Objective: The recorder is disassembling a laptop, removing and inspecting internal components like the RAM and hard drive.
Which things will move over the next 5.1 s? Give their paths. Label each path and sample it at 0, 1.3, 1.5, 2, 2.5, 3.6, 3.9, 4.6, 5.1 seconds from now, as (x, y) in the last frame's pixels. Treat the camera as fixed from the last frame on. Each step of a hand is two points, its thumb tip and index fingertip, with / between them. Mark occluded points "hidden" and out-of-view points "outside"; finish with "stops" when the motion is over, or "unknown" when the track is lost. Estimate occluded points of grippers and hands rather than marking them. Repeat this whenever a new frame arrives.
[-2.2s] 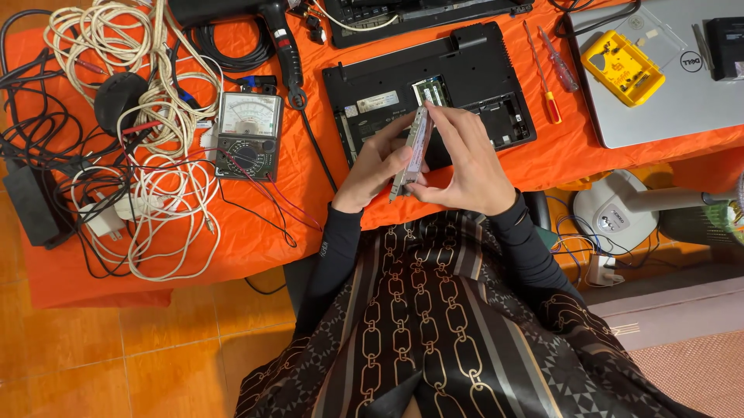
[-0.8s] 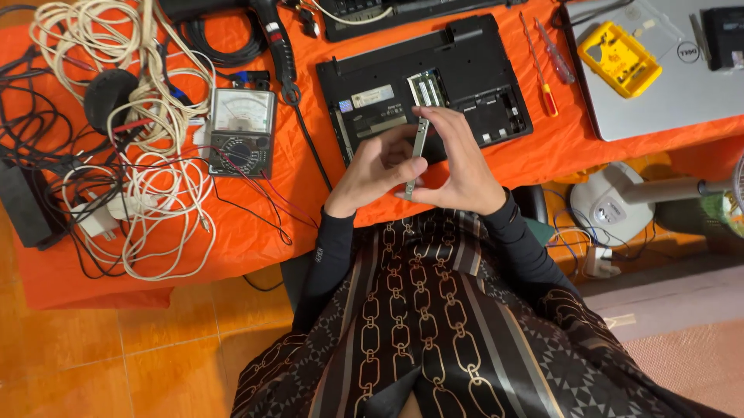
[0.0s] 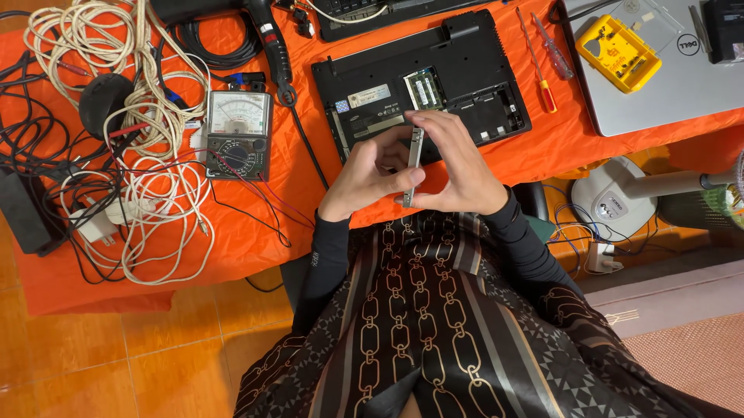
left hand: (420, 175)/(419, 138) (421, 174)/(419, 139) (418, 168)/(422, 137) (414, 156)/(417, 126) stops

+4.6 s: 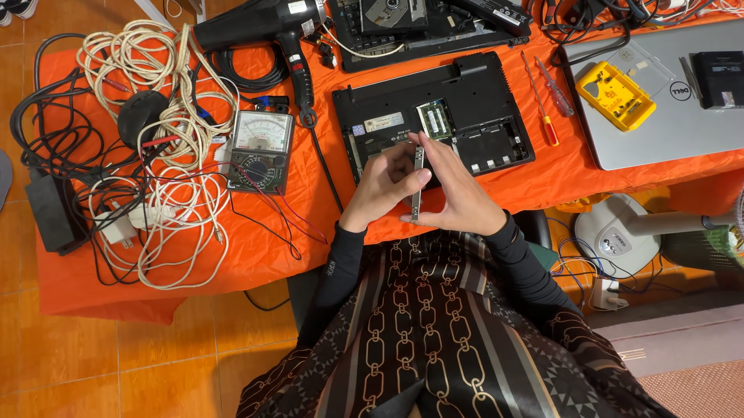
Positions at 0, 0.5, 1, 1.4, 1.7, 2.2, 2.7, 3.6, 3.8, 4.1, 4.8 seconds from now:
left hand: (425, 174)/(423, 163) (425, 174)/(423, 163) (426, 177)/(429, 153) (430, 188)/(427, 158) (431, 191)/(426, 158) (433, 200)/(426, 154) (431, 196)/(424, 149) stops
right hand: (403, 223)/(422, 133) (403, 223)/(418, 134) (411, 218)/(417, 141) (406, 223)/(420, 145) (404, 223)/(419, 146) (408, 227)/(419, 150) (409, 225)/(417, 150) (407, 227)/(417, 144) (406, 229)/(416, 144) (405, 230)/(423, 141) (403, 236)/(428, 137)

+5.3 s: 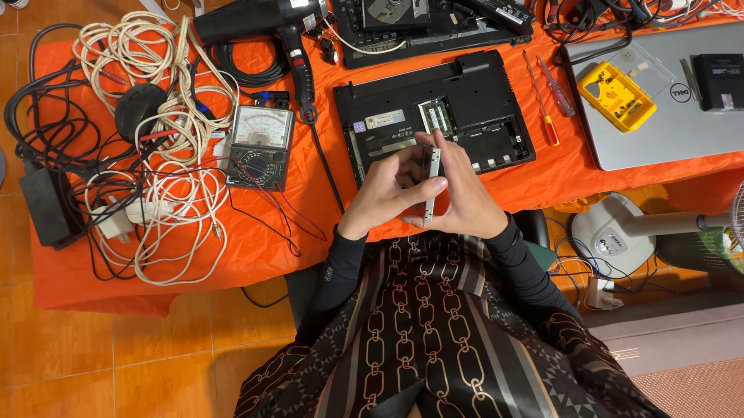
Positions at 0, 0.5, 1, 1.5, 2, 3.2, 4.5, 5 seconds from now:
silver SSD in metal bracket: (432, 185) (433, 185) (426, 188) (429, 186) (428, 186) (412, 174) (405, 127) (378, 90)
red and yellow screwdriver: (544, 113) (544, 113) (544, 113) (544, 113) (544, 113) (544, 113) (577, 88) (598, 117)
left hand: (438, 185)/(434, 166) (438, 183)/(434, 158) (436, 182)/(430, 158) (433, 178)/(435, 156) (434, 175)/(431, 159) (419, 160)/(421, 152) (411, 104)/(414, 111) (374, 60)/(384, 72)
right hand: (405, 224)/(436, 128) (409, 219)/(433, 132) (408, 221)/(421, 145) (408, 221)/(424, 143) (405, 222)/(428, 134) (498, 154)/(504, 129) (566, 131)/(581, 129) (587, 155)/(603, 151)

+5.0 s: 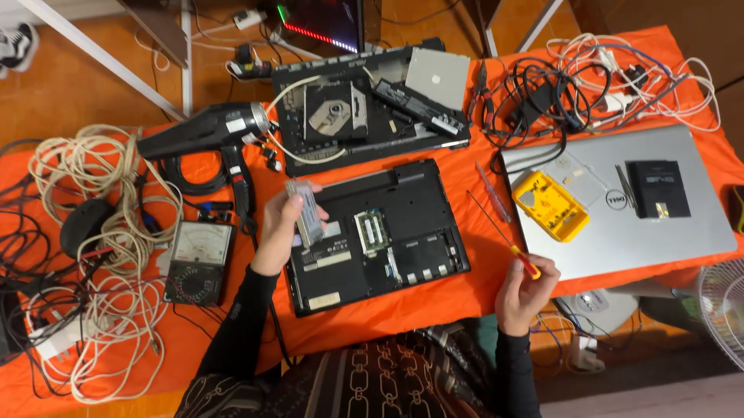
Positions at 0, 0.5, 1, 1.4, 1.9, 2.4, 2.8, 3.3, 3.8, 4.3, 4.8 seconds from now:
silver SSD in metal bracket: (307, 214) (309, 215) (315, 213) (313, 213) (304, 212) (293, 206) (295, 201) (281, 209) (286, 211) (293, 212) (302, 208)
red and yellow screwdriver: (511, 245) (511, 253) (515, 255) (520, 250) (667, 257) (671, 258) (656, 265) (647, 250) (628, 241) (626, 238) (633, 239)
left hand: (297, 196)/(318, 190) (302, 199)/(322, 194) (308, 198)/(326, 193) (306, 196)/(327, 193) (300, 195)/(314, 188) (288, 195)/(299, 190) (296, 191)/(296, 188) (277, 198)/(275, 187) (281, 199)/(284, 193) (290, 198)/(286, 194) (300, 197)/(303, 192)
right hand: (517, 262)/(531, 261) (523, 267)/(528, 258) (532, 269)/(535, 260) (545, 265)/(544, 256) (718, 286)/(697, 271) (705, 303)/(693, 280) (700, 306)/(681, 288) (695, 284)/(670, 275) (664, 273)/(651, 264) (659, 266)/(648, 258) (665, 264)/(652, 256)

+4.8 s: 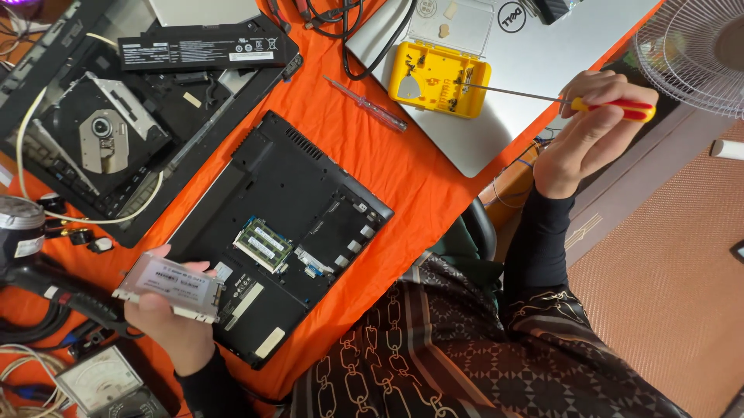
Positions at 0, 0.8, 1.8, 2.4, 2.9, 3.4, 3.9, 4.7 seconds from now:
silver SSD in metal bracket: (172, 287) (178, 285) (184, 284) (184, 283) (188, 281) (219, 254) (234, 258) (240, 263)
red and yellow screwdriver: (565, 101) (551, 141) (537, 147) (539, 140) (545, 127) (456, 121) (262, 158) (170, 232)
left hand: (143, 301)/(168, 254) (155, 291)/(167, 248) (161, 290)/(176, 245) (162, 289)/(176, 243) (165, 281)/(175, 244) (200, 244)/(212, 228) (217, 255)/(223, 237) (221, 259)/(245, 238)
right hand: (614, 113)/(596, 98) (586, 152)/(580, 142) (547, 154)/(548, 149) (550, 150)/(552, 141) (572, 140)/(571, 133) (525, 132)/(514, 107) (283, 149)/(287, 119) (147, 223)/(183, 193)

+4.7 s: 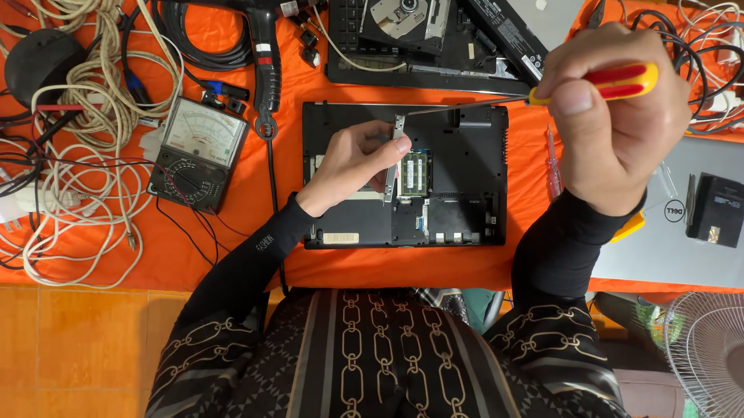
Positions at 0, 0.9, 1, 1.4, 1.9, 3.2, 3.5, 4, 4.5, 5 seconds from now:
red and yellow screwdriver: (525, 99) (514, 111) (514, 112) (514, 111) (507, 122) (498, 138) (494, 133) (506, 126) (505, 123) (508, 120)
left hand: (403, 142)/(405, 144) (406, 144)/(409, 145) (406, 144)/(409, 145) (405, 144)/(408, 145) (407, 148)/(407, 143) (413, 152)/(414, 152) (415, 150)/(406, 161) (408, 145)/(409, 143) stops
right hand: (569, 83)/(571, 88) (540, 98)/(544, 98) (538, 100)/(543, 100) (537, 97)/(543, 100) (522, 109)/(531, 108) (471, 138)/(486, 98) (483, 136)/(485, 100) (491, 135)/(499, 93) (494, 123)/(499, 84) (501, 121)/(508, 80)

